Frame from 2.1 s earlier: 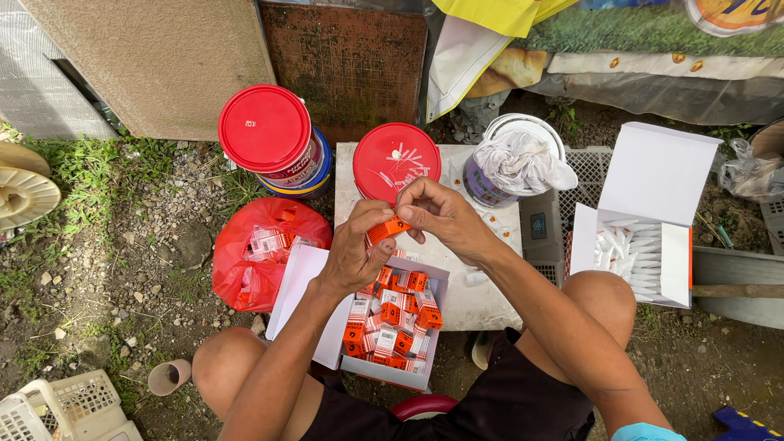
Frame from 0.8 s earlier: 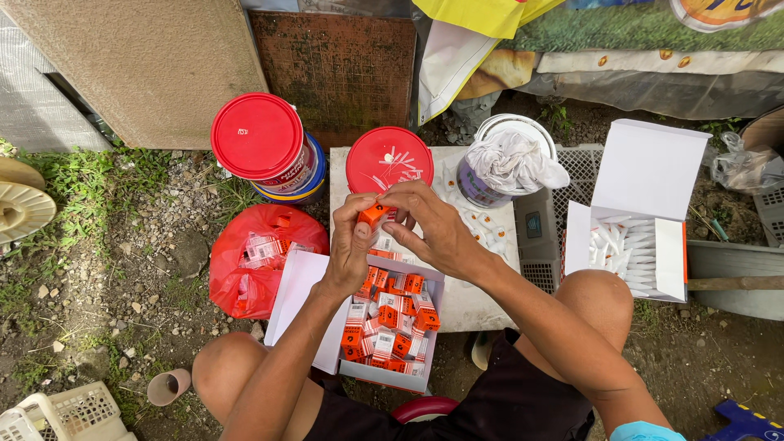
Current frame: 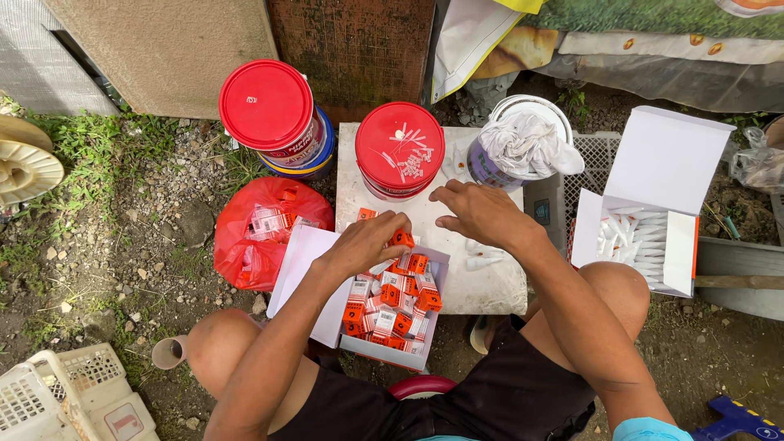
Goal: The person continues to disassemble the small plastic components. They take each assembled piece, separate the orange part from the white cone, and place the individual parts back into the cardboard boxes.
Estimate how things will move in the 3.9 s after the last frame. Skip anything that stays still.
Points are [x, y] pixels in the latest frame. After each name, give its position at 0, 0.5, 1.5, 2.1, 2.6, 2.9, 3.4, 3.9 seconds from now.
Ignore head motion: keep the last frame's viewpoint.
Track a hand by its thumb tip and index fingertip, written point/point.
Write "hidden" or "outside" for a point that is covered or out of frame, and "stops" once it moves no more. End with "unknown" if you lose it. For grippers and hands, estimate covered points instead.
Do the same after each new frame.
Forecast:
small orange and white carton: [402, 240] [401, 261] [402, 258] [401, 256] [401, 257] [402, 257] [396, 259] [396, 259]
white cone-shaped plastic tube: hidden hidden hidden hidden hidden hidden [456, 182] [408, 199]
left hand: [406, 251]/[405, 232] [397, 280]/[396, 266] [390, 278]/[396, 262] [391, 280]/[395, 266] [390, 279]/[395, 264] [389, 269]/[395, 256] [390, 200]/[389, 196] [406, 199]/[413, 196]
right hand: [440, 222]/[441, 204] [477, 199]/[477, 193] [476, 216]/[474, 190] [472, 222]/[471, 205] [471, 218]/[465, 209] [471, 214]/[464, 207] [462, 177]/[460, 165] [420, 216]/[426, 200]

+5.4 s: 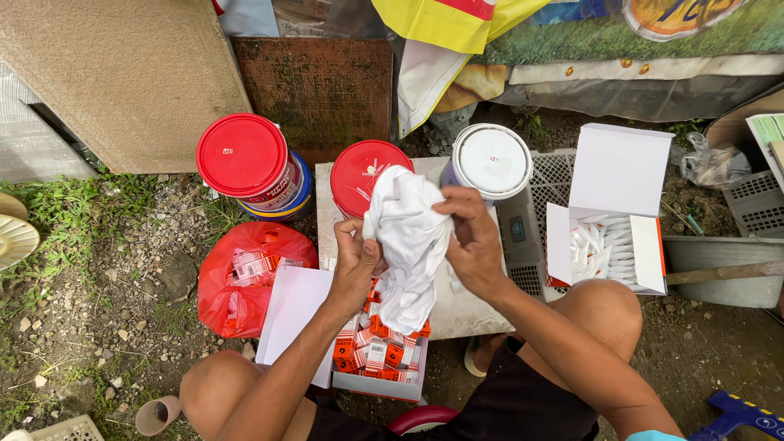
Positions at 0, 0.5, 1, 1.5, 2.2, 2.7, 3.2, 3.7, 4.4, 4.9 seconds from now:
white cone-shaped plastic tube: hidden hidden [331, 221] [340, 227] hidden hidden [349, 231] [328, 229] [313, 227] hidden
crumpled white cloth: [408, 243] [352, 253] [357, 276] [382, 279] [386, 262] [369, 263] [369, 275] [365, 277] [391, 257] [389, 256]
left hand: [368, 243]/[369, 232] [341, 242]/[338, 243] [311, 225]/[342, 221] [329, 234]/[354, 227] [367, 236]/[367, 234] [340, 240]/[349, 239] [328, 224]/[354, 233] [310, 227]/[337, 226] [291, 225]/[319, 216] [362, 237]/[370, 239]
right hand: [433, 225]/[438, 207] [364, 263]/[348, 253] [360, 276]/[363, 222] [377, 252]/[388, 234] [393, 231]/[392, 224] [370, 249]/[377, 239] [358, 262]/[365, 250] [358, 265]/[366, 261] [391, 235]/[383, 227] [378, 244]/[390, 239]

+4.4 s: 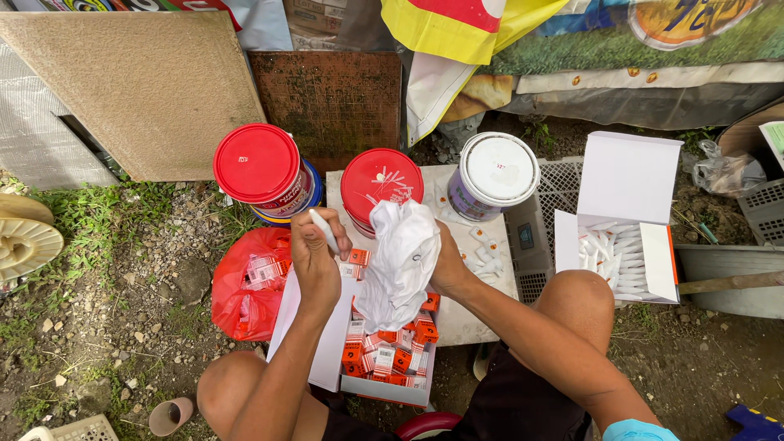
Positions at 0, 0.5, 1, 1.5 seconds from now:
crumpled white cloth: [399, 262] [400, 260] [389, 256] [399, 246]
left hand: [304, 228]/[330, 220] [372, 241]/[379, 244] [361, 237]/[367, 240] [372, 226]/[377, 214]
right hand: [399, 240]/[391, 232] [387, 248]/[398, 243] [380, 247]/[391, 240] [389, 234]/[403, 229]

